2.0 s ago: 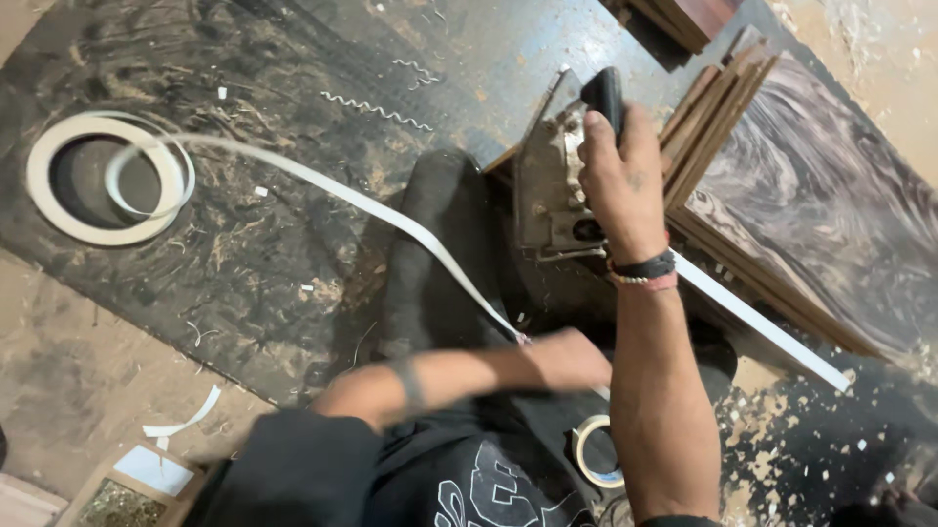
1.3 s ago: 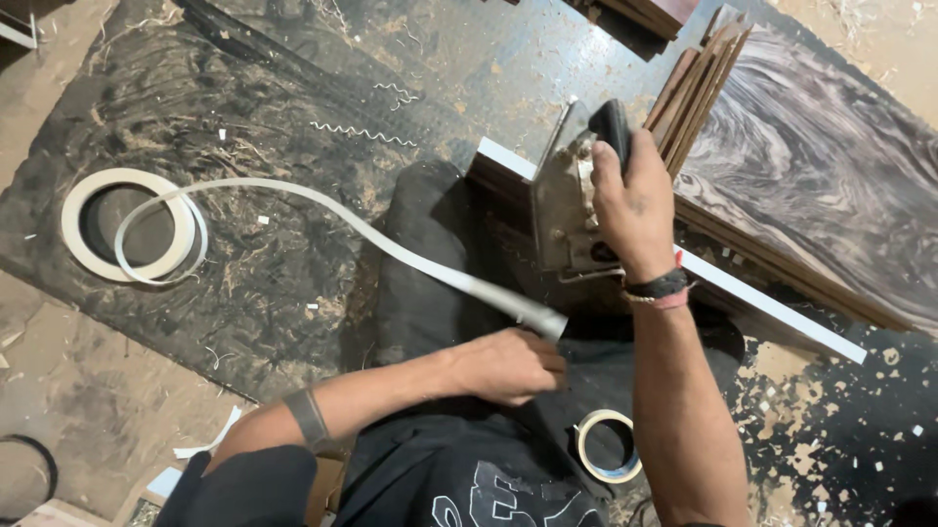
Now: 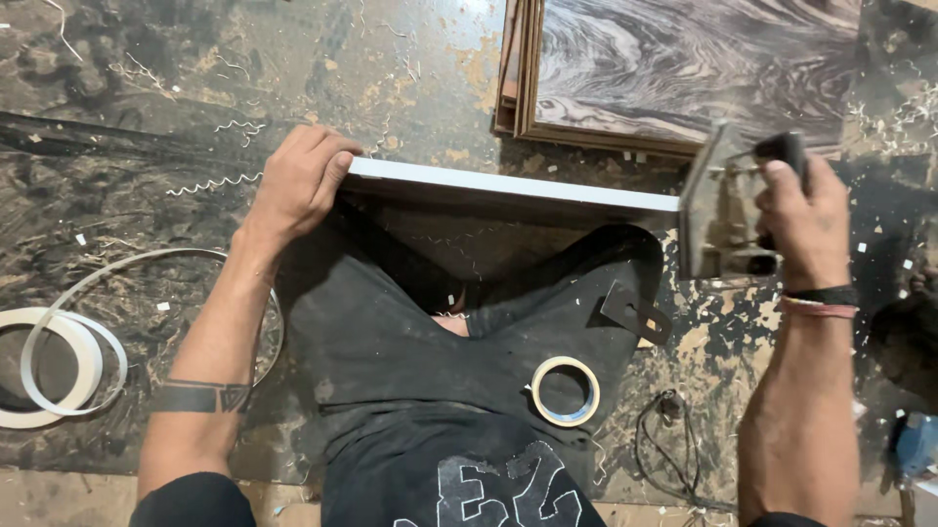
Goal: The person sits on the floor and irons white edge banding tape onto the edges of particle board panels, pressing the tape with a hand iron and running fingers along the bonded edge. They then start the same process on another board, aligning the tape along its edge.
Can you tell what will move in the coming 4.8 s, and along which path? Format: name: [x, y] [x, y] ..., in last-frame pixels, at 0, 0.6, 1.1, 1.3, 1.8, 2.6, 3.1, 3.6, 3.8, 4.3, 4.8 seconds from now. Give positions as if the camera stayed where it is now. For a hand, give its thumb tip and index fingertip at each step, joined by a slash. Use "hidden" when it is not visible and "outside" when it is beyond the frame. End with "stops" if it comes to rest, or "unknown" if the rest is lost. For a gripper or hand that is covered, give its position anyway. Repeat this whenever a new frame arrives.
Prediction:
metal hand iron with black handle: [733, 208] [443, 181] [787, 213] [785, 251] [669, 318] stops
board with white banded edge: [506, 193] [542, 196] [514, 200] [524, 199] [514, 199] [532, 198] [527, 200] [540, 203] [525, 197] [515, 207] [506, 211]
left hand: [348, 154]/[355, 150] [334, 146]/[345, 148] [330, 146]/[340, 152] [328, 145]/[338, 155] [329, 129]/[330, 124] [349, 108]/[356, 124] [529, 165]/[495, 133] [394, 141]/[377, 134] [372, 135]/[365, 136] [358, 136]/[354, 141] [690, 167]/[642, 168]
right hand: [774, 165]/[766, 161] [421, 120]/[442, 105] [813, 175]/[811, 178] [788, 239]/[793, 233] [663, 271]/[676, 275] [362, 144]/[380, 109] [710, 159]/[699, 177] [692, 180]/[685, 194] [557, 152]/[547, 143] [659, 134]/[656, 158] [734, 140]/[703, 176]

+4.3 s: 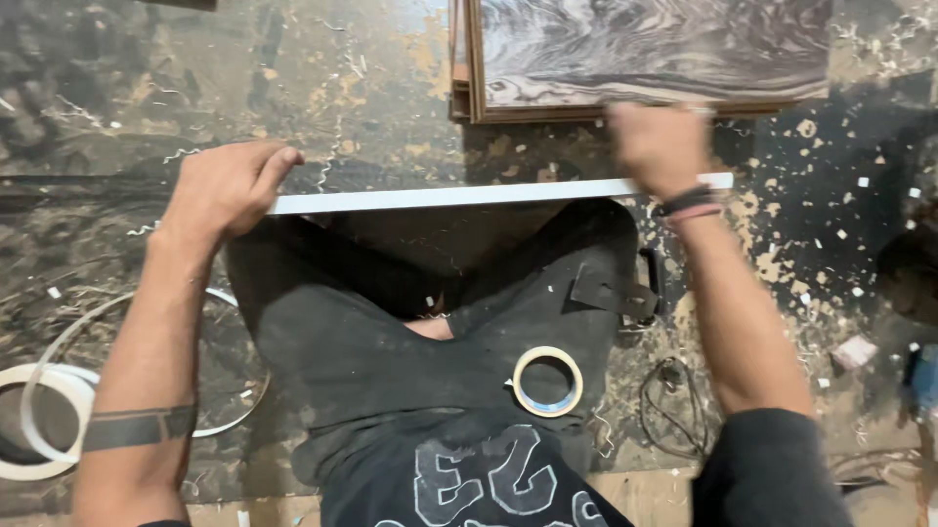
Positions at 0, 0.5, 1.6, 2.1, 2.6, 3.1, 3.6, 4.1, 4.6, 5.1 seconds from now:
board with white banded edge: [476, 202] [478, 201] [466, 200] [465, 197] [466, 198] [464, 197] [463, 196] [454, 190] [460, 193] [445, 200]
left hand: [293, 157]/[294, 160] [653, 137]/[607, 140] [358, 153]/[365, 142] [365, 157]/[368, 145] [370, 160]/[368, 150] [376, 166]/[369, 158] [372, 169]/[355, 159] [308, 152]/[301, 151] [309, 150]/[294, 123] [588, 166]/[567, 110]
right hand: [615, 105]/[618, 128] [700, 97]/[673, 139] [632, 132]/[626, 126] [747, 134]/[712, 143] [731, 178]/[727, 181] [725, 178]/[735, 182] [754, 148]/[769, 161] [526, 140]/[537, 112] [640, 137]/[638, 118] [665, 144]/[663, 128]

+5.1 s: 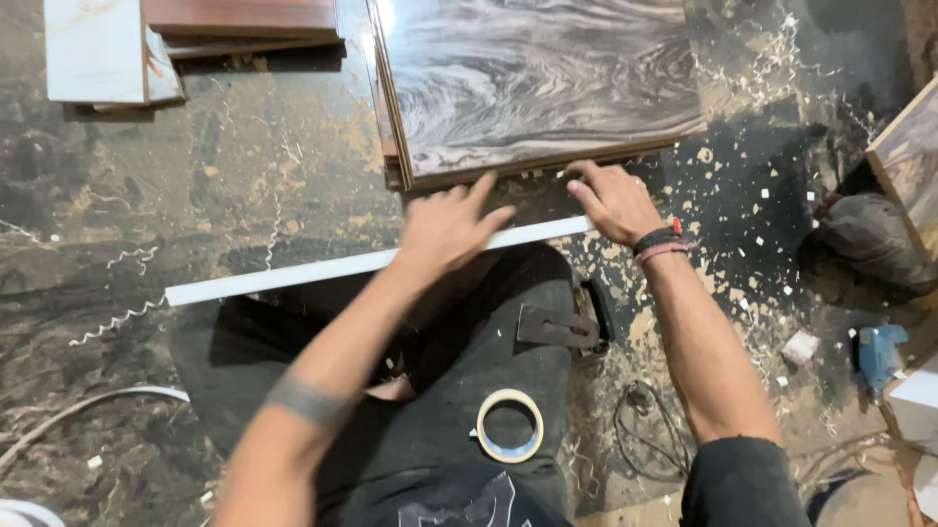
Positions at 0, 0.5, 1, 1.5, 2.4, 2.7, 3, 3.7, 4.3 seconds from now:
board with white banded edge: [384, 266] [454, 245] [395, 257] [386, 252] [386, 256] [420, 255] [399, 256] [399, 256] [413, 259]
flat slotted metal plane blade: [557, 328] [557, 328] [557, 328] [557, 328] [557, 328] [557, 328] [546, 319] [506, 293] [412, 243]
left hand: [506, 218]/[481, 173] [293, 232]/[295, 225] [291, 237]/[285, 229] [514, 381]/[499, 339] [492, 417]/[495, 382] [425, 282]/[420, 240] [480, 295]/[483, 254] [518, 317]/[497, 254] [408, 227]/[441, 206]
right hand: [574, 189]/[572, 175] [317, 230]/[327, 187] [627, 161]/[638, 176] [610, 196]/[617, 185] [618, 199]/[602, 192] [583, 260]/[596, 239] [543, 325]/[539, 298] [486, 328]/[492, 323] [632, 198]/[595, 192]

